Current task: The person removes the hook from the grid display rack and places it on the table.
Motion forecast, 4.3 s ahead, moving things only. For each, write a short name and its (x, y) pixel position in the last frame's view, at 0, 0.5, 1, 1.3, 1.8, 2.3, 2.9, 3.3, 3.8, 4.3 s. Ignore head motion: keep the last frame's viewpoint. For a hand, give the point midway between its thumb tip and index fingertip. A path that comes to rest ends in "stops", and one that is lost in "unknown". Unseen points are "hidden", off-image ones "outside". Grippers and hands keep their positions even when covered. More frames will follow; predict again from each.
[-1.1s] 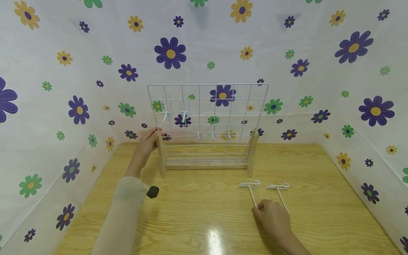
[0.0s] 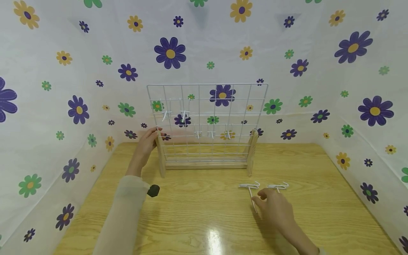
long white metal hook: (184, 115) (184, 115) (184, 115) (184, 115) (184, 115) (184, 115) (185, 114) (184, 108) (188, 106) (200, 109)
right hand: (255, 195) (245, 175) (224, 152) (213, 137) (199, 126) (186, 121) (187, 117) (189, 111) (198, 107) (212, 110)

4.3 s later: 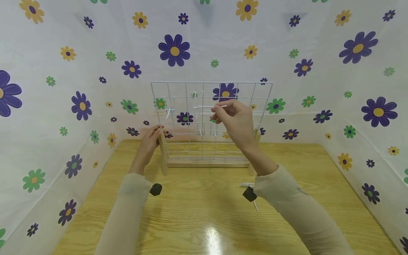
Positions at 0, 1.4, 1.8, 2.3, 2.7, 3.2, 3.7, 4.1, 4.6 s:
long white metal hook: (203, 107) (240, 134) (246, 144) (251, 154) (251, 161) (252, 170) (247, 177) (236, 182) (228, 184)
right hand: (216, 108) (256, 138) (260, 147) (265, 156) (265, 164) (263, 171) (258, 179) (246, 186) (237, 186)

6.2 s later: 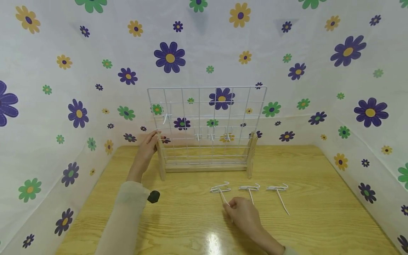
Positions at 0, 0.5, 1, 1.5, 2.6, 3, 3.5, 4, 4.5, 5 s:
long white metal hook: (221, 193) (220, 192) (221, 193) (214, 200) (205, 209) stops
right hand: (226, 205) (226, 210) (225, 211) (223, 214) (217, 185) (208, 171) (199, 158) (189, 141) (174, 131) (162, 127)

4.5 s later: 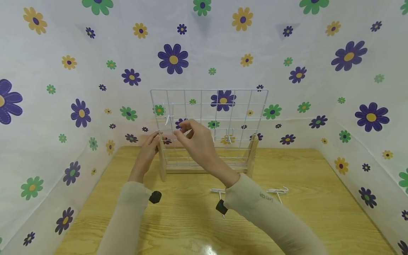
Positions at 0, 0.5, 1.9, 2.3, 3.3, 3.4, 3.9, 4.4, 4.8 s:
long white metal hook: (168, 118) (168, 118) (179, 112) (186, 112) (219, 130) (223, 132) (233, 145) (234, 156) (234, 164)
right hand: (179, 130) (166, 127) (192, 115) (200, 114) (239, 135) (242, 137) (251, 150) (252, 161) (250, 170)

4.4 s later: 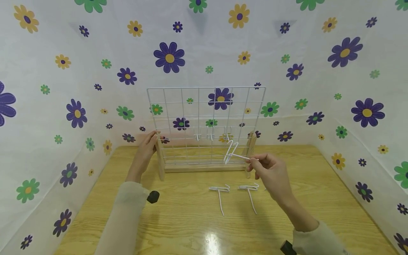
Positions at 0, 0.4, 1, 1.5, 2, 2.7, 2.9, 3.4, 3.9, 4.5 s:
long white metal hook: (233, 154) (233, 162) (228, 174) (217, 183) (208, 189) (197, 191) (197, 191) (197, 192) (195, 193) (193, 194)
right hand: (250, 159) (248, 168) (242, 179) (230, 187) (220, 192) (207, 190) (206, 190) (206, 197) (202, 207) (197, 213)

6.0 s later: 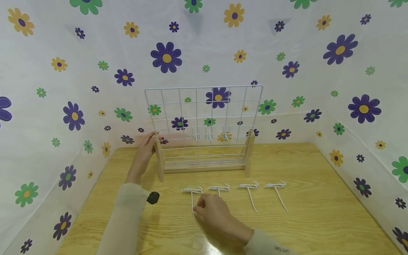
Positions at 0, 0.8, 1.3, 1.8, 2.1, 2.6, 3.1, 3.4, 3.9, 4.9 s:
short white metal hook: (226, 136) (226, 136) (226, 136) (226, 136) (226, 135) (226, 132) (230, 127) (233, 125) (244, 128) (274, 143)
right hand: (197, 207) (220, 161) (228, 145) (226, 140) (226, 138) (228, 135) (233, 129) (238, 129) (249, 132) (278, 148)

